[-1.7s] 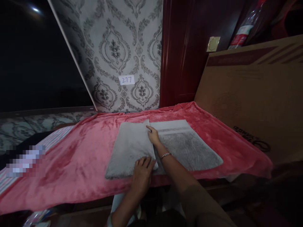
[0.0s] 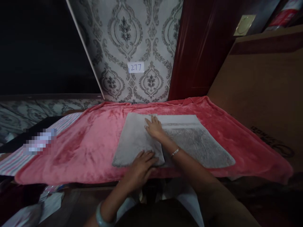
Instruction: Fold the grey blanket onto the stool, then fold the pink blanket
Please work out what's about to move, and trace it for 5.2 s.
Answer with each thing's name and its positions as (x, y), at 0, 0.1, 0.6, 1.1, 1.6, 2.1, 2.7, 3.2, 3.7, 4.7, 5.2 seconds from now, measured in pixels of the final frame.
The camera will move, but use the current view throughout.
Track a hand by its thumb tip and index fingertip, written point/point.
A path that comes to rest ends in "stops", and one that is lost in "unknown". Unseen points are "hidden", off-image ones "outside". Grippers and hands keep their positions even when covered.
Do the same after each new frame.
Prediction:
grey blanket: (167, 140) (167, 140) (167, 140) (167, 140) (167, 140) (167, 140) (167, 140) (161, 142) (152, 139) (145, 138) (145, 138)
left hand: (151, 165)/(157, 155) (144, 157)/(147, 148) (137, 156)/(137, 144) (135, 157)/(139, 145) (136, 157)/(139, 145) (136, 155)/(138, 145) (164, 168)/(172, 156) (169, 171)/(172, 155) (136, 130)/(139, 129) (133, 121)/(134, 121) (134, 129)/(135, 127)
right hand: (146, 127)/(145, 120) (141, 132)/(141, 124) (135, 135)/(134, 127) (128, 128)/(127, 122) (130, 124)/(129, 119) (144, 129)/(144, 122) (189, 139)/(188, 129) (219, 147)/(217, 141) (146, 139)/(140, 128) (136, 163)/(131, 157) (153, 165)/(146, 155)

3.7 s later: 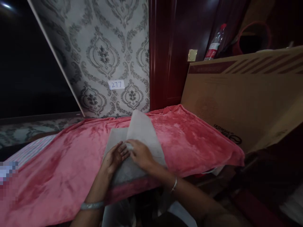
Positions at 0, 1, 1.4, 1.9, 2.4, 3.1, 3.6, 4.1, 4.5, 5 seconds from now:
grey blanket: (136, 150) (130, 151) stops
left hand: (122, 145)/(125, 143) (118, 137)/(119, 137) (120, 144)/(121, 142) (119, 145)/(120, 141) unknown
right hand: (132, 152)/(124, 142) (123, 180)/(118, 175) (142, 178)/(133, 169) (151, 173)/(144, 168) (128, 176)/(121, 167) (120, 153)/(115, 147) (119, 137)/(116, 133) (122, 145)/(121, 137) (130, 142)/(129, 136) (149, 135)/(149, 129)

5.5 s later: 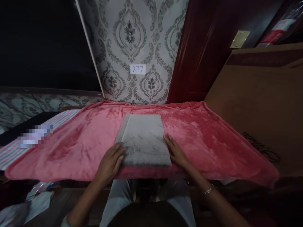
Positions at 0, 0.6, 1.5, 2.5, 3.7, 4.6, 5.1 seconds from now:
left hand: (120, 157)/(126, 148) (111, 152)/(120, 144) (114, 161)/(125, 154) (130, 171)/(134, 169) (128, 173)/(134, 166) (146, 163)/(149, 152) (147, 166)/(152, 152)
right hand: (166, 151)/(164, 136) (166, 154)/(162, 140) (173, 156)/(165, 150) (136, 147)/(131, 138) (131, 128)/(129, 123) (147, 146)/(143, 140) (147, 131)/(145, 125)

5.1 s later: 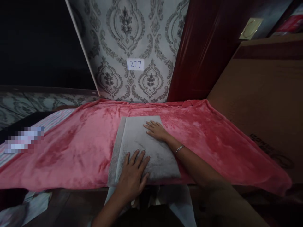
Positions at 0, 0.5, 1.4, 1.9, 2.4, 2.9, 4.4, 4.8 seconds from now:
left hand: (145, 172)/(150, 158) (146, 172)/(151, 158) (126, 183)/(128, 178) (124, 185)/(127, 179) (123, 185)/(127, 179) (114, 181)/(120, 169) (141, 170)/(143, 157) (140, 170)/(143, 162)
right hand: (146, 132)/(143, 126) (148, 123)/(148, 118) (134, 163)/(127, 151) (131, 175)/(121, 165) (149, 149)/(145, 140) (175, 153)/(172, 143) stops

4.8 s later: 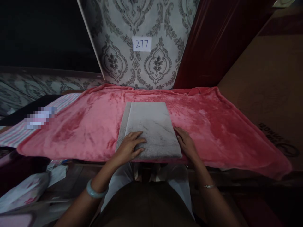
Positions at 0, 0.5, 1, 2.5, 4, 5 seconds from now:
left hand: (143, 149)/(146, 142) (142, 149)/(146, 137) (142, 149)/(145, 141) (144, 148)/(149, 138) (139, 137)/(146, 129) (143, 139)/(148, 131)
right hand: (177, 135)/(173, 128) (177, 135)/(173, 128) (177, 136)/(173, 128) (177, 136)/(172, 129) (184, 132)/(178, 126) (162, 145)/(153, 141)

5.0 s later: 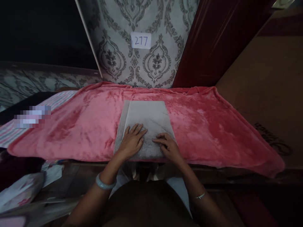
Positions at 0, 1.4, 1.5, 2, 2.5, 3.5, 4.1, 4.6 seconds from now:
left hand: (142, 139)/(147, 131) (142, 139)/(147, 130) (142, 139)/(147, 130) (141, 139)/(147, 131) (141, 139)/(147, 130) (143, 148)/(136, 130) (144, 149)/(136, 130) (144, 150)/(135, 129)
right hand: (161, 145)/(152, 141) (164, 143)/(157, 137) (164, 143)/(157, 139) (165, 144)/(158, 141) (166, 145)/(159, 144) (149, 158)/(142, 146) (155, 132)/(152, 123) (150, 136)/(146, 126)

